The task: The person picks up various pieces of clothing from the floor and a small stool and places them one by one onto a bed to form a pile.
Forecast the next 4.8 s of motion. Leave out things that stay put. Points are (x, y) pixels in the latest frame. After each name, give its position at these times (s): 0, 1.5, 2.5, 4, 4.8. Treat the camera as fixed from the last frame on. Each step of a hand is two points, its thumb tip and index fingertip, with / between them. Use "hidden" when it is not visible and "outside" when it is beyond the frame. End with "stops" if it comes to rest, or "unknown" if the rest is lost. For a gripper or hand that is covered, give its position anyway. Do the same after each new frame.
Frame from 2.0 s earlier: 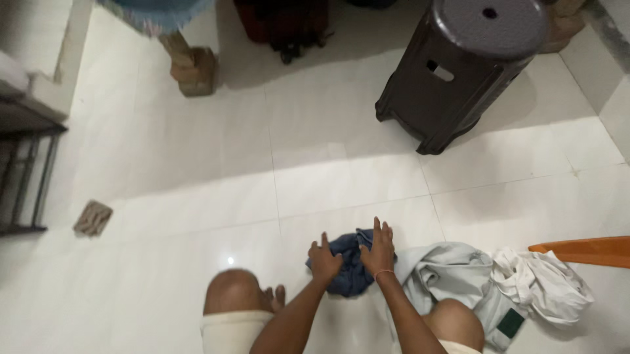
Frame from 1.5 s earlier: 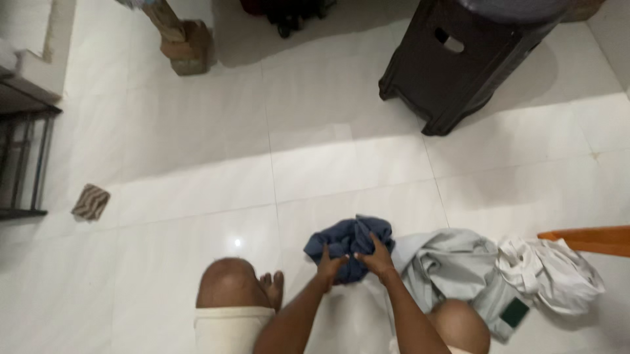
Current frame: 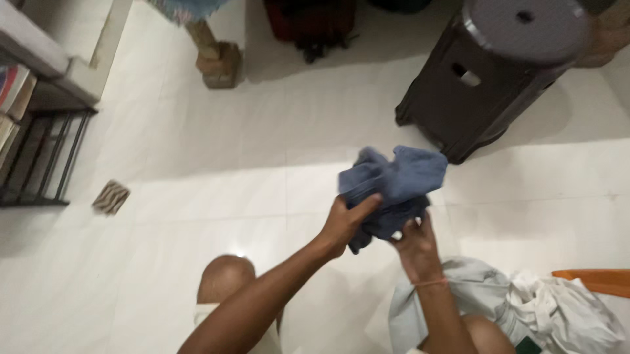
blue-grey shirt: (391, 192) (378, 213) (401, 202) outside outside
left hand: (376, 197)/(373, 190) (323, 182)/(306, 159) (396, 238)/(381, 200) unknown
right hand: (409, 222)/(411, 200) (438, 209)/(412, 196) (424, 181)/(405, 184) outside outside

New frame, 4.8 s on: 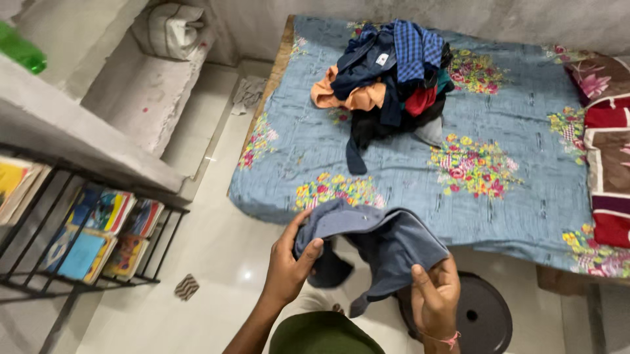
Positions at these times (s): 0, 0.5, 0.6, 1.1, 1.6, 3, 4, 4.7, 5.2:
blue-grey shirt: (372, 246) (384, 162) (390, 114) (349, 90) stops
left hand: (322, 239)/(311, 212) (335, 106)/(324, 84) (332, 64)/(318, 39) (327, 136)/(325, 121) (345, 155)/(349, 138) outside outside outside outside
right hand: (415, 267)/(426, 241) (423, 141)/(444, 116) (434, 92)/(466, 63) (372, 146)/(386, 126) (375, 162)/(388, 141) outside outside outside outside

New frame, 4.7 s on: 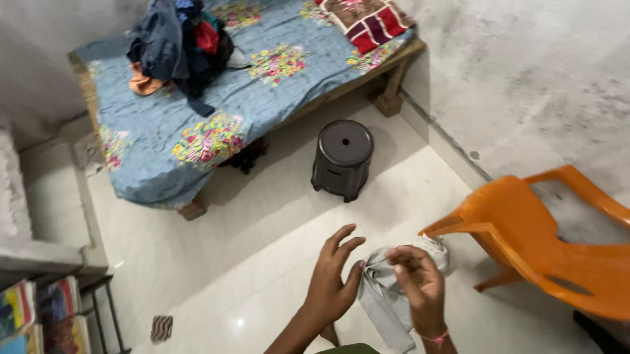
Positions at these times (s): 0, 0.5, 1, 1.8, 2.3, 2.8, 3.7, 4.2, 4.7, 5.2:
left hand: (362, 263)/(362, 240) (427, 232)/(419, 212) (453, 249)/(439, 230) outside/(413, 334) outside outside (397, 348)/(383, 325) outside outside outside/(249, 349)
right hand: (398, 268)/(398, 251) (442, 231)/(434, 217) (449, 240)/(437, 228) (435, 352)/(416, 338) outside outside (400, 338)/(382, 327) outside outside outside

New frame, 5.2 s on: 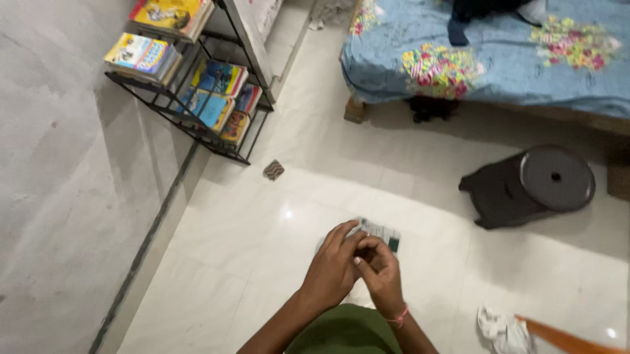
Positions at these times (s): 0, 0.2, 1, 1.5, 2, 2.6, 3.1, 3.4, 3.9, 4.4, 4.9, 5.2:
light grey trousers with green patch: (372, 233) (372, 233) (372, 233) (372, 233) (372, 233) (345, 241) (345, 236) (348, 227) (337, 222) (337, 223) (341, 224) (347, 202)
left hand: (354, 258)/(361, 232) (355, 220)/(364, 196) (333, 204)/(354, 174) (301, 229)/(319, 207) (314, 223)/(329, 214) (319, 252)/(319, 238) (340, 232)/(345, 230) (341, 236)/(347, 231) (330, 234)/(335, 228) (335, 221)/(337, 216) (323, 228)/(329, 218) (310, 208)/(322, 190)
right hand: (357, 261)/(357, 246) (361, 226)/(360, 212) (340, 207)/(368, 182) (331, 248)/(357, 229) (330, 244)/(347, 233) (323, 249)/(335, 246) (349, 240)/(351, 237) (345, 243)/(348, 235) (338, 238)/(341, 227) (352, 222)/(353, 213) (369, 215)/(375, 202) (360, 192)/(368, 176)

